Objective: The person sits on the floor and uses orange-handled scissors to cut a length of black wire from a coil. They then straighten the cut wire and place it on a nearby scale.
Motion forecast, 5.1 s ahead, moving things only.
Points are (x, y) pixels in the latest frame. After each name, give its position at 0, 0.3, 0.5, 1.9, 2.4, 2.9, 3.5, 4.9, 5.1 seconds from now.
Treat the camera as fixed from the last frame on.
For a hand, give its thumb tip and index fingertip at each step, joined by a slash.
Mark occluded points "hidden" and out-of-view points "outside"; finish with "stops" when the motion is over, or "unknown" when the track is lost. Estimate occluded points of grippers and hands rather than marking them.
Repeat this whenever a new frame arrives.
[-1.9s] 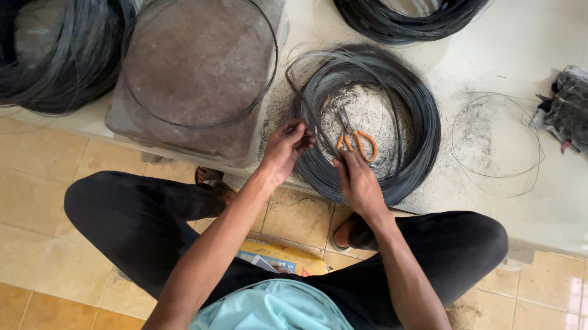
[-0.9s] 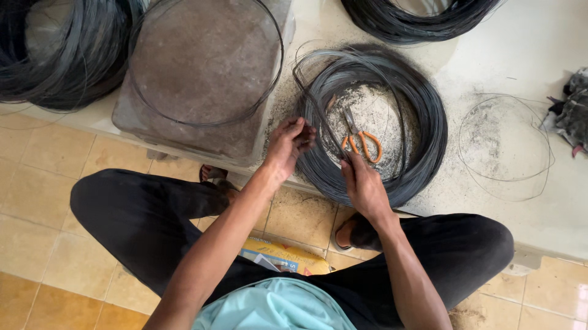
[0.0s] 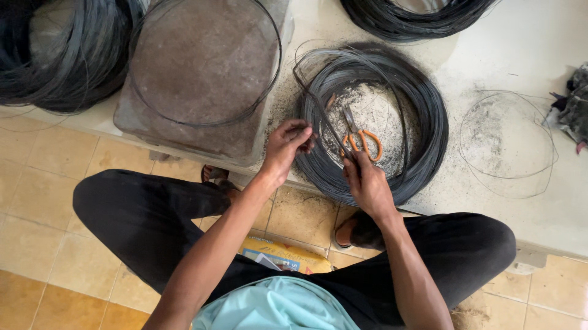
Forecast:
thin looped bundle of black wire: (352, 113) (351, 113) (352, 113) (354, 113) (352, 116) (406, 88) (396, 101) stops
left hand: (310, 129)/(307, 126) (310, 133)/(305, 129) (308, 131)/(304, 129) (319, 127)/(317, 127) (327, 135)/(314, 121) (332, 134)/(324, 115) (337, 127)/(336, 128) (367, 119)/(361, 114) (374, 114)/(373, 107)
right hand: (345, 163)/(347, 165) (344, 164)/(345, 167) (346, 163)/(347, 166) (356, 160)/(351, 161) (345, 190)/(350, 180) (371, 184)/(371, 167) (395, 171)/(395, 159) (411, 157)/(409, 152) (406, 162)/(409, 154)

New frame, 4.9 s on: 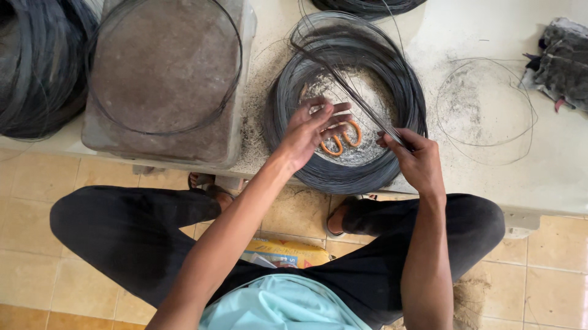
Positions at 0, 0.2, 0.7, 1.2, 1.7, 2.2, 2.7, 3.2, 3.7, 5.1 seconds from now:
thin looped bundle of black wire: (358, 82) (355, 83) (355, 90) (357, 86) (356, 86) (355, 85) (353, 84) (354, 85) (354, 87) (357, 103)
left hand: (331, 106)/(327, 102) (339, 100)/(339, 93) (331, 103)/(328, 104) (343, 133)/(340, 114) (343, 135)/(338, 123) (339, 138)/(334, 125) (344, 128)/(342, 114) (341, 121)/(339, 115) (299, 112)/(312, 111) (332, 95)/(338, 94)
right hand: (383, 138)/(381, 134) (379, 144)/(381, 136) (373, 144)/(379, 136) (383, 140)/(384, 134) (384, 138)/(385, 133) (383, 137)/(382, 133) (386, 135)/(383, 135) (386, 135)/(383, 137) (386, 136)/(382, 136) (353, 151)/(345, 139)

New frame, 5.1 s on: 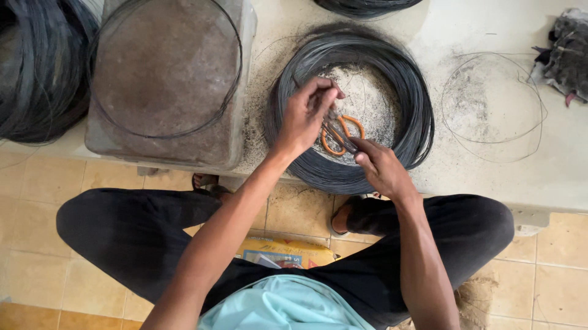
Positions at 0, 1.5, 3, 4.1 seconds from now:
left hand: (332, 95)/(338, 93) (324, 134)/(327, 135) (313, 133)/(320, 134) (336, 131)/(333, 121)
right hand: (355, 152)/(347, 138) (349, 147)/(343, 138) (335, 152)/(328, 135) (337, 151)/(333, 136)

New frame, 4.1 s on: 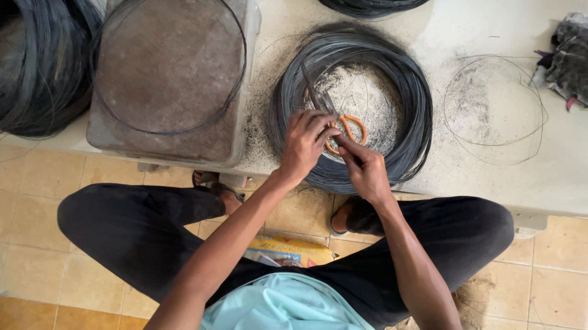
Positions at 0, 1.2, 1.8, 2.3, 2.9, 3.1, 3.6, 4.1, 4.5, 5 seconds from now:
left hand: (339, 131)/(335, 120) (323, 140)/(338, 134) (326, 157)/(327, 142) (330, 153)/(324, 139) (337, 142)/(329, 116) (339, 140)/(331, 127) (339, 154)/(338, 136) (318, 152)/(331, 139) (317, 149)/(331, 141) (328, 139)/(324, 134)
right hand: (340, 151)/(336, 136) (342, 154)/(344, 134) (336, 155)/(333, 145) (335, 159)/(333, 148) (336, 160)/(340, 147) (338, 157)/(345, 148) (340, 156)/(350, 144) (339, 156)/(346, 145) (335, 157)/(336, 143) (338, 158)/(333, 145)

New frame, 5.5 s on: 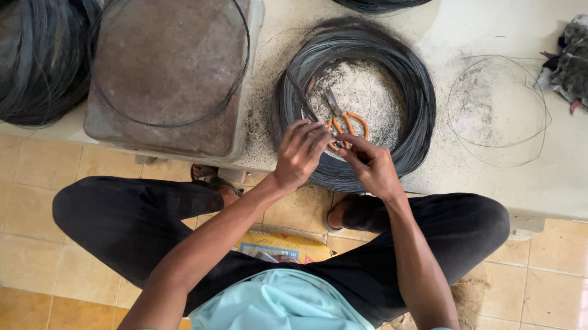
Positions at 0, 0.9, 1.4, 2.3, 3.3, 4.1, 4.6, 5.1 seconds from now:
thin looped bundle of black wire: (358, 105) (358, 105) (357, 104) (355, 105) (357, 104) (414, 75) (301, 22) (163, 8)
left hand: (330, 140)/(331, 138) (334, 156)/(336, 139) (326, 152)/(332, 141) (324, 142)/(325, 144) (327, 148)/(322, 155) (341, 186)/(339, 181) (268, 166)/(264, 167) (140, 104)/(143, 106)
right hand: (341, 152)/(336, 140) (342, 153)/(344, 144) (340, 155)/(338, 146) (333, 157)/(326, 144) (437, 161)/(417, 178) (511, 150)/(488, 154) (414, 96)/(392, 100) (263, 46)/(260, 50)

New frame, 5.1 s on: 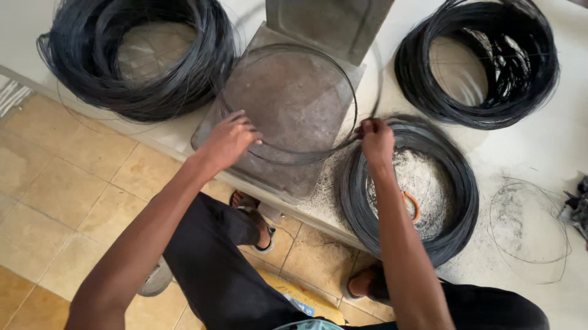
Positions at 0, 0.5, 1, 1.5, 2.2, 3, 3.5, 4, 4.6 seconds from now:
thin looped bundle of black wire: (299, 73) (285, 104) (289, 98) stops
single strand of black wire: hidden hidden hidden hidden hidden (524, 199) (523, 195) (480, 157) (497, 145)
left hand: (259, 138)/(257, 139) (242, 152)/(250, 140) (345, 238)/(352, 236) (363, 229)/(374, 221) (374, 219)/(377, 218) (381, 217)/(390, 207) (398, 145)/(404, 134) (406, 126)/(407, 124) (475, 147)/(476, 148)
right hand: (367, 124)/(360, 125) (341, 139)/(344, 154) (375, 222)/(376, 225) (405, 251)/(403, 246) (420, 225)/(422, 220) (536, 227)/(533, 221) (537, 224)/(533, 217) (523, 223)/(516, 213) (517, 229)/(512, 223)

